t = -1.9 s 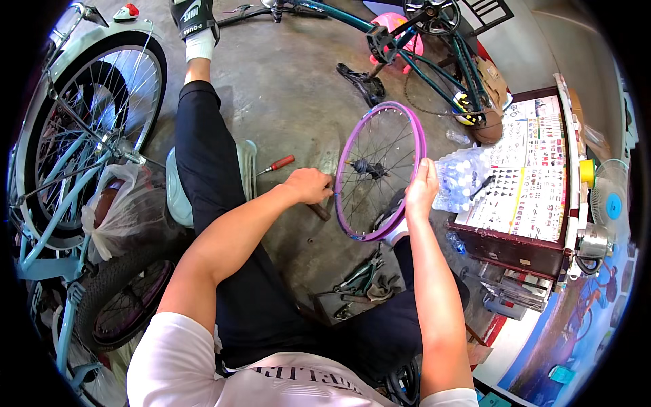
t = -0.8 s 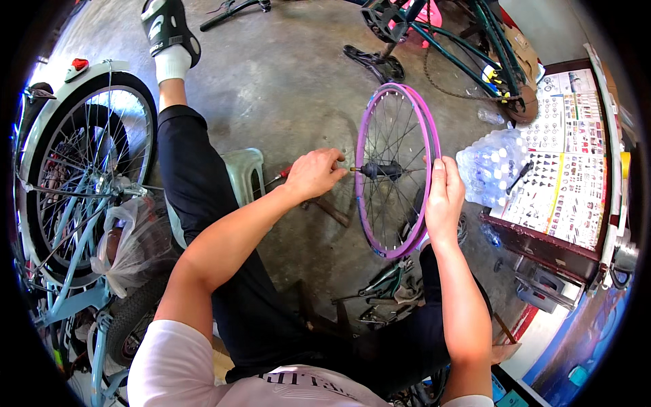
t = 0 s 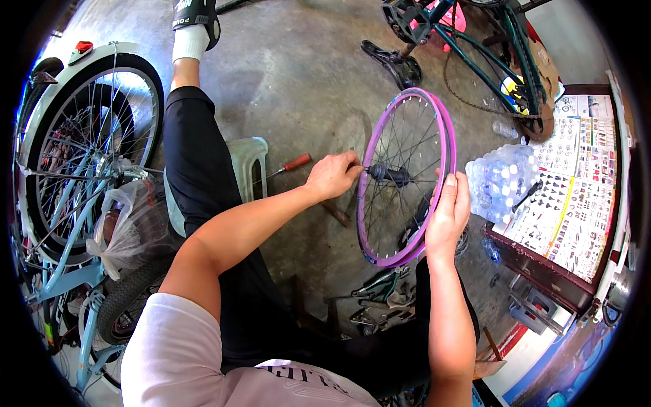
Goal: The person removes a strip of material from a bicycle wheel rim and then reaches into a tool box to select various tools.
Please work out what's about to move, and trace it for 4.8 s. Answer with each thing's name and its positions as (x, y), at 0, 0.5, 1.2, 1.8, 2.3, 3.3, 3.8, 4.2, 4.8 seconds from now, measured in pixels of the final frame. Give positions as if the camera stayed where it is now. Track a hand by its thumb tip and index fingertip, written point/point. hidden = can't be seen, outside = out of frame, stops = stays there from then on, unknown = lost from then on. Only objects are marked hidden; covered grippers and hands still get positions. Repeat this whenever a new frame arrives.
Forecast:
right hand: (452, 176)/(439, 177) (451, 183)/(439, 184) (453, 180)/(440, 182) (444, 184)/(438, 187) (446, 182)/(435, 185) (451, 181)/(439, 185) (445, 183)/(437, 189) (443, 182)/(436, 188) (439, 181)/(434, 181)

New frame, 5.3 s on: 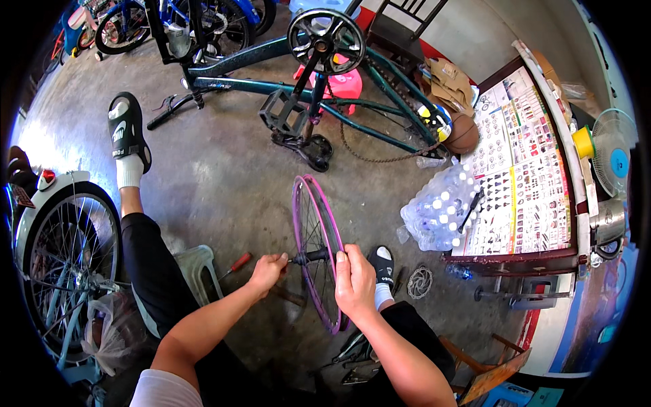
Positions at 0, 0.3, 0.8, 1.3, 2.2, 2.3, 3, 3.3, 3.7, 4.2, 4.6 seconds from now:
purple bicycle wheel: (318, 254) (327, 251) (326, 252) (330, 249) (315, 258) (315, 257) (295, 285) (327, 283) (351, 260) (341, 269) (344, 267)
left hand: (285, 254)/(287, 267) (290, 253)/(285, 259) (290, 249)/(293, 266) (261, 270)/(270, 282) (284, 327)/(282, 327) (284, 328)/(281, 328) (302, 305)/(291, 288) (340, 306)/(329, 290) (339, 298)/(334, 290) (319, 316)/(315, 302) (315, 310)/(311, 298)
right hand: (341, 255)/(341, 253) (354, 247)/(351, 249) (352, 247)/(351, 248) (362, 221)/(363, 222) (334, 273)/(350, 252) (335, 271)/(351, 251) (311, 330)/(325, 311) (351, 272)/(357, 259) (359, 250)/(353, 249) (366, 236)/(360, 240) (372, 237)/(365, 241)

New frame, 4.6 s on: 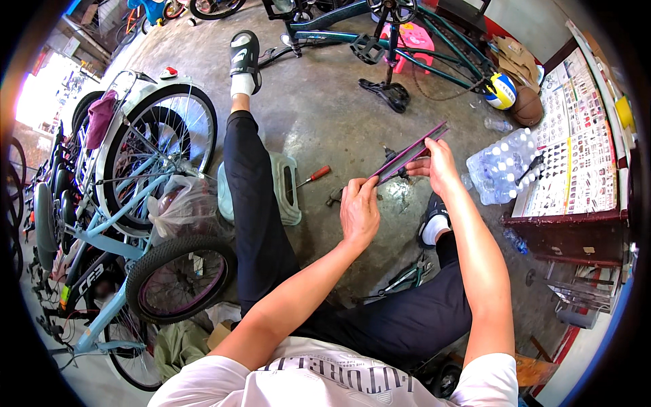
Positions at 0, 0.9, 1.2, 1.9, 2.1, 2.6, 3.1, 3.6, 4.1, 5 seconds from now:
purple bicycle wheel: (404, 157) (400, 160) (399, 160) (400, 165) (401, 169) (404, 165) (406, 163) (408, 166) (407, 181) (398, 179)
red-handled screwdriver: (312, 178) (312, 178) (312, 178) (312, 178) (312, 178) (312, 178) (316, 181) (346, 178) (396, 191) (266, 214)
left hand: (375, 190)/(374, 179) (370, 189)/(367, 185) (369, 187)/(365, 183) (374, 206)/(362, 191) (357, 233)/(349, 218) (334, 186)/(322, 184) (319, 172)/(318, 177) (343, 199)/(340, 179) (377, 210)/(386, 184) (266, 244)/(263, 223)
right hand: (428, 137)/(423, 143) (421, 140)/(416, 147) (422, 139)/(418, 146) (428, 140)/(422, 147) (442, 143)/(434, 150) (441, 148)/(436, 151) (443, 155)/(439, 150) (430, 156)/(423, 155) (427, 165)/(429, 154) (405, 166)/(406, 161)

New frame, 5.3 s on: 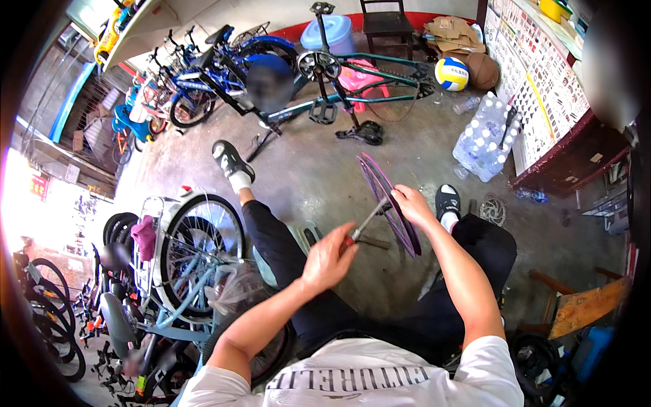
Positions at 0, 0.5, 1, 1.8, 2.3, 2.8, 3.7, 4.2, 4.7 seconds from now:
red-handled screwdriver: (361, 229) (357, 211) (363, 206) (372, 200) (368, 208) (376, 205) (383, 206) (381, 195) (375, 204)
left hand: (353, 248)/(350, 224) (356, 220)/(354, 209) (365, 208)/(359, 203) (366, 210)/(363, 206) (365, 218)/(367, 206) (373, 226)/(373, 211) (380, 224)/(380, 210) (377, 204)/(376, 196) (374, 216)/(372, 203)
right hand: (394, 192)/(394, 189) (392, 207)/(387, 197) (388, 209)/(387, 195) (391, 200)/(389, 190) (395, 196)/(390, 188) (396, 194)/(393, 189) (402, 187)/(409, 190) (402, 188)/(408, 190) (397, 190)/(401, 186)

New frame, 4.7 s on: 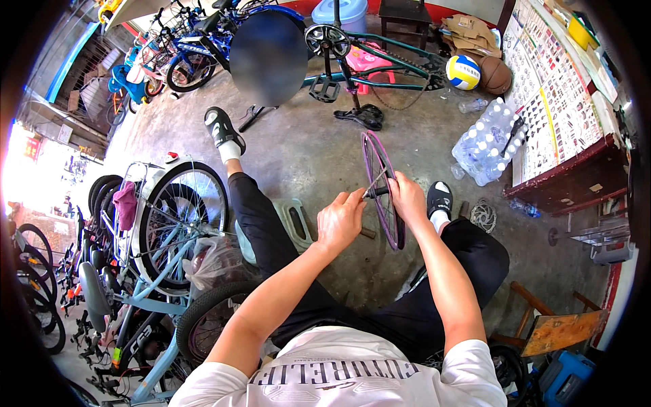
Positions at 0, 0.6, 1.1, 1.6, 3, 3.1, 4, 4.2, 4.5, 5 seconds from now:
purple bicycle wheel: (382, 190) (383, 190) (385, 193) (380, 193) (386, 205) (386, 205) (383, 214) (382, 217) (389, 225) (366, 194)
red-handled screwdriver: (365, 193) (366, 198) (372, 198) (355, 166) (371, 188) (371, 188) (355, 171) (358, 174) (367, 188) (345, 169)
black rubber rim strip: hidden (393, 184) (393, 179) (376, 170) (390, 174) (390, 175) (380, 187) (385, 190) (396, 210) (368, 183)
left hand: (362, 205)/(362, 191) (361, 206)/(363, 195) (366, 208)/(368, 196) (354, 176)/(351, 167) (366, 196)/(365, 186) (366, 197)/(365, 187) (357, 177)/(353, 169) (358, 181)/(355, 173) (366, 195)/(364, 187) (343, 178)/(340, 171)
right hand: (390, 181)/(394, 177) (392, 180)/(397, 168) (387, 184)/(394, 179) (384, 186)/(391, 182) (386, 188)/(397, 169) (385, 188)/(396, 173) (377, 213)/(391, 207) (385, 213)/(399, 199) (382, 188)/(384, 193) (374, 215)/(383, 208)

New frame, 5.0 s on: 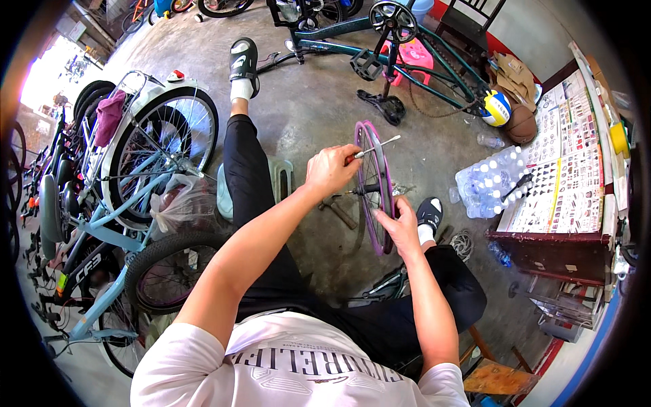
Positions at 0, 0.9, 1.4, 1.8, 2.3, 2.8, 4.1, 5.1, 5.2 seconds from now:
purple bicycle wheel: (374, 187) (368, 208) (369, 204) (361, 205) (362, 206) (365, 206) (376, 215) (376, 186) (376, 187)
red-handled screwdriver: (362, 154) (360, 174) (362, 189) (347, 195) (349, 197) (344, 180) (378, 183) (371, 173) (371, 177)
black rubber rim strip: (380, 177) (368, 198) (365, 189) (350, 190) (351, 193) (358, 194) (379, 204) (372, 199) (374, 201)
left hand: (358, 162)/(356, 153) (356, 182)/(354, 172) (355, 198)/(355, 187) (343, 205)/(344, 196) (344, 205)/(347, 198) (341, 186)/(342, 184) (372, 191)/(369, 181) (367, 180)/(363, 173) (367, 183)/(364, 176)
right hand: (375, 211)/(386, 207) (362, 222)/(373, 192) (370, 215)/(378, 185) (365, 220)/(367, 187) (367, 219)/(370, 188) (360, 217)/(366, 202) (384, 203)/(384, 190) (387, 197)/(386, 192) (388, 193)/(385, 188)

